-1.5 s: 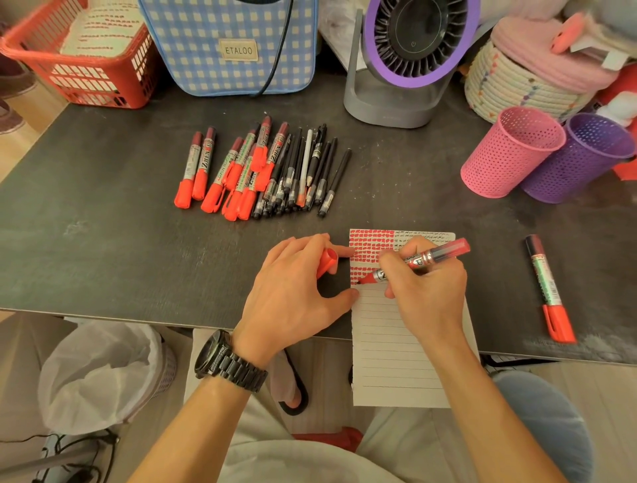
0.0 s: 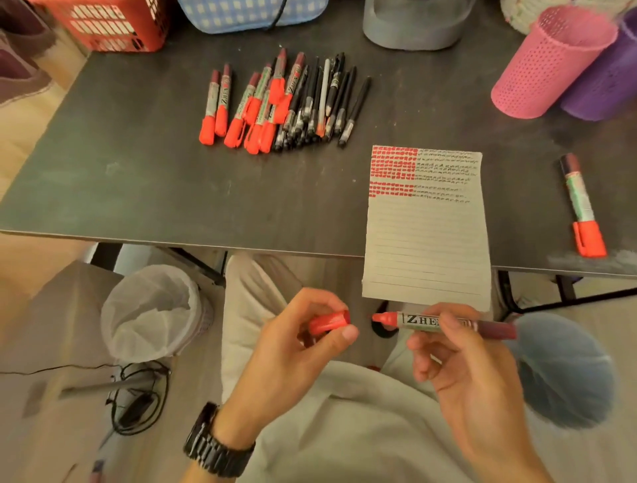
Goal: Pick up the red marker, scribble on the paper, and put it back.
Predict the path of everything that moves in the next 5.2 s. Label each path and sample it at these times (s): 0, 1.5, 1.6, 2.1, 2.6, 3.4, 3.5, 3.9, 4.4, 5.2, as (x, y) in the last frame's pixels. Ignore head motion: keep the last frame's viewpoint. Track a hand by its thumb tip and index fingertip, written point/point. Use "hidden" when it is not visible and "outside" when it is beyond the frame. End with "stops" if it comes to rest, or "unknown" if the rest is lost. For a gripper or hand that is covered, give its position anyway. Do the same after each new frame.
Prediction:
red marker: (445, 324) (434, 321) (448, 310) hidden (440, 237) (447, 248) (457, 235) hidden hidden outside
red marker cap: (328, 323) (356, 302) (359, 292) (364, 212) hidden hidden hidden (395, 224) (451, 230) outside
left hand: (355, 327)/(345, 309) (380, 311)/(387, 288) (384, 302)/(390, 281) (336, 122)/(375, 139) (364, 155)/(341, 208) (362, 152)/(337, 204) (361, 146)/(344, 200) (377, 215)/(393, 213) (432, 229)/(443, 234) (389, 211)/(382, 180)
right hand: (447, 318)/(422, 318) (415, 321)/(399, 304) (419, 314)/(407, 286) (420, 268)/(381, 259) (392, 286)/(364, 291) (396, 270)/(374, 288) (400, 257)/(382, 277) (476, 232)/(473, 219) (477, 207)/(481, 178) (610, 207)/(613, 207)

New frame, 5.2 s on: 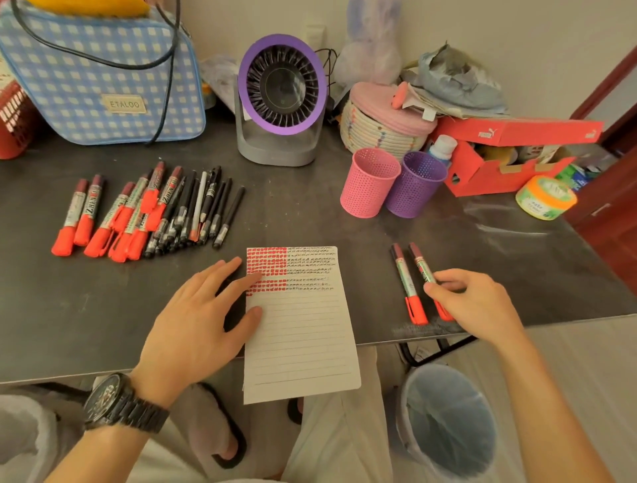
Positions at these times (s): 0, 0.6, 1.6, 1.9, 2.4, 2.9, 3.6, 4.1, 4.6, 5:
red marker: (428, 279) (415, 283) (375, 278) stops
red marker: (72, 216) (72, 216) (72, 216) (72, 216) (72, 216) (68, 211) (161, 256) (278, 351) (303, 361) (312, 342)
red marker cap: (444, 310) (432, 311) (424, 312) stops
red marker cap: (64, 242) (64, 242) (64, 242) (64, 242) (59, 238) (54, 234) (118, 294) (238, 365) (220, 342) (203, 321)
left hand: (258, 308)/(255, 277) (258, 308)/(255, 274) (259, 304)/(256, 267) (258, 305)/(257, 267) (63, 231)/(55, 207) (56, 232)/(55, 219) (113, 281)/(145, 272) (233, 342)/(246, 378) (256, 341)/(237, 398) (254, 336)/(247, 399)
right hand: (425, 283)/(426, 283) (422, 281)/(421, 276) (314, 303)/(313, 286) (293, 296)/(294, 279) (292, 300)/(293, 276) (292, 298)/(293, 277) (289, 300)/(294, 286) (272, 335)/(265, 335) (321, 316)/(319, 348) (324, 287)/(334, 338)

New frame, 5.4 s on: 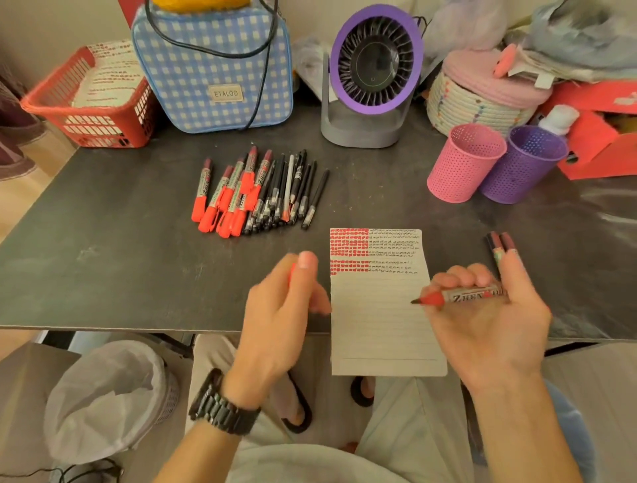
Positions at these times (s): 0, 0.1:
red marker cap: (293, 273) (305, 253)
left hand: (313, 256)/(317, 296) (341, 267)/(321, 259)
right hand: (501, 246)/(488, 284) (511, 257)/(466, 272)

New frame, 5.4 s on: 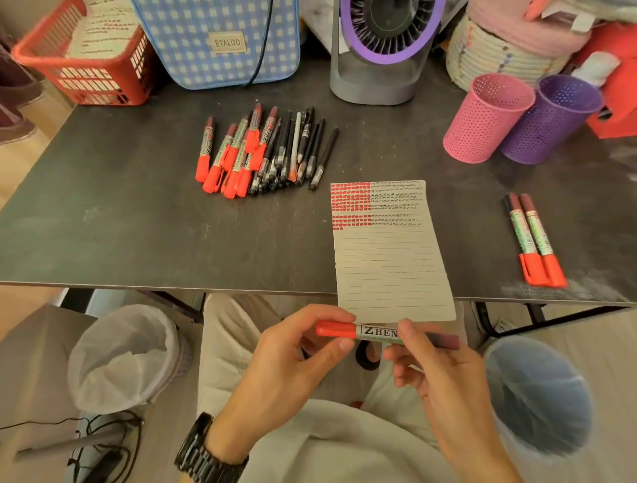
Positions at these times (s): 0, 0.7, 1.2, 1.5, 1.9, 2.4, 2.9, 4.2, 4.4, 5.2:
red marker: (386, 334) (410, 286) (411, 256) (432, 269) (448, 268) (504, 256) (614, 239) (559, 239) (557, 239) (570, 227)
red marker cap: (336, 330) (364, 266) (374, 241) (398, 256) (411, 257) (436, 252) (552, 277) (565, 274) (565, 273) (576, 266)
left hand: (350, 338)/(353, 315) (389, 275)/(390, 262) (338, 146)/(325, 204) (368, 170)/(341, 221) (401, 180)/(377, 223) (422, 233)/(440, 245) (382, 239)/(389, 221) (365, 253)/(354, 217) (365, 252)/(354, 215) (364, 253)/(355, 212)
right hand: (410, 326)/(387, 325) (426, 298)/(402, 290) (416, 285)/(388, 279) (419, 290)/(401, 306) (440, 281)/(415, 298) (504, 274)/(494, 260) (576, 244)/(573, 228) (555, 232)/(547, 223) (556, 229)/(550, 220) (390, 249)/(392, 226)

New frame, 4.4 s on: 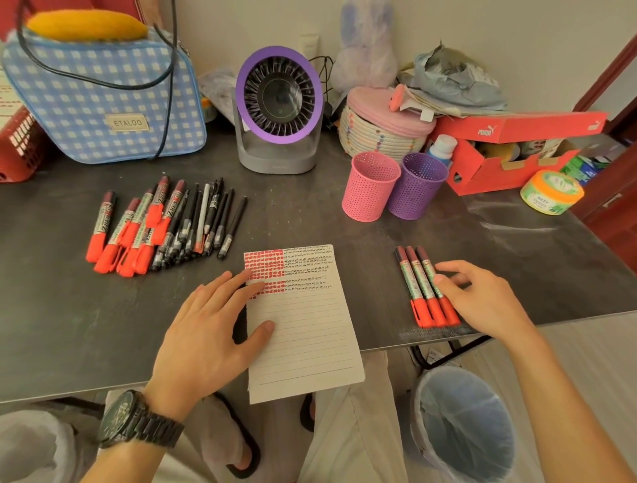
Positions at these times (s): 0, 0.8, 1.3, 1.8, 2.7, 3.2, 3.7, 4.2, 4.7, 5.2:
red marker: (102, 227) (102, 227) (102, 227) (85, 221) (309, 294) (310, 334) (317, 343) (308, 323) (354, 276) (315, 257)
red marker cap: (96, 249) (96, 249) hidden hidden (268, 321) (263, 347) (245, 324) (230, 303) (215, 284) (236, 291)
left hand: (271, 320)/(263, 282) (271, 320)/(263, 278) (95, 230)/(74, 220) (80, 225)/(81, 235) (260, 283)/(300, 315) (279, 343)/(288, 317) (263, 324)/(262, 374) (252, 325)/(254, 384) (252, 294)/(231, 294) (266, 321)/(239, 303)
right hand: (435, 274)/(431, 267) (301, 310)/(301, 287) (300, 307)/(300, 287) (298, 306)/(298, 287) (346, 277)/(327, 278) (325, 320)/(307, 326) (335, 307)/(316, 333) (316, 266)/(338, 325) (395, 242)/(330, 258) (281, 245)/(288, 264)

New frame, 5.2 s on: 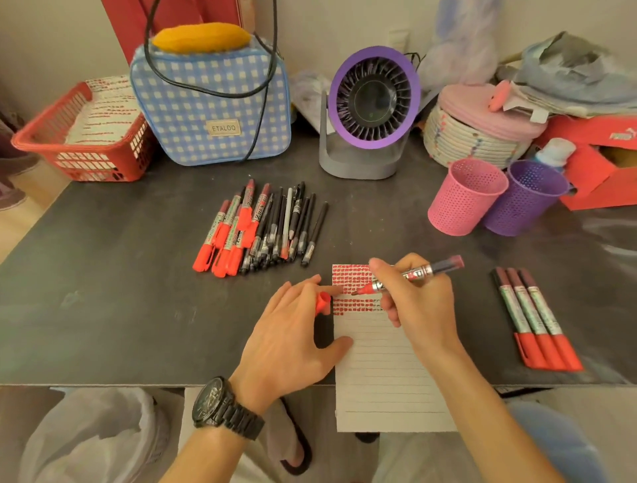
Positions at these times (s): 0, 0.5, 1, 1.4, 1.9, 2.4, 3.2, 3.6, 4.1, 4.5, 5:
red marker: (410, 276) (399, 291) (396, 289) (395, 290) (396, 290) (396, 291) (418, 281) (456, 328) (471, 420) (449, 438) (407, 435)
red marker cap: (322, 303) (318, 297) (316, 298) (316, 298) (317, 298) (317, 296) (317, 300) (309, 298) (319, 392) (348, 416) (352, 431)
left hand: (353, 338)/(326, 317) (352, 331)/(323, 313) (353, 331)/(322, 311) (351, 331)/(322, 311) (351, 331)/(322, 311) (352, 332)/(322, 311) (354, 337)/(329, 313) (344, 316)/(329, 305) (335, 395)/(337, 372) (364, 423)/(367, 393) (380, 441)/(382, 417)
right hand: (374, 260)/(381, 282) (370, 283)/(375, 300) (366, 280)/(370, 297) (366, 281)/(370, 299) (366, 282)/(371, 300) (365, 282)/(369, 299) (385, 258)/(390, 277) (452, 327)/(428, 314) (469, 415)/(452, 410) (461, 446)/(428, 421) (411, 440)/(386, 421)

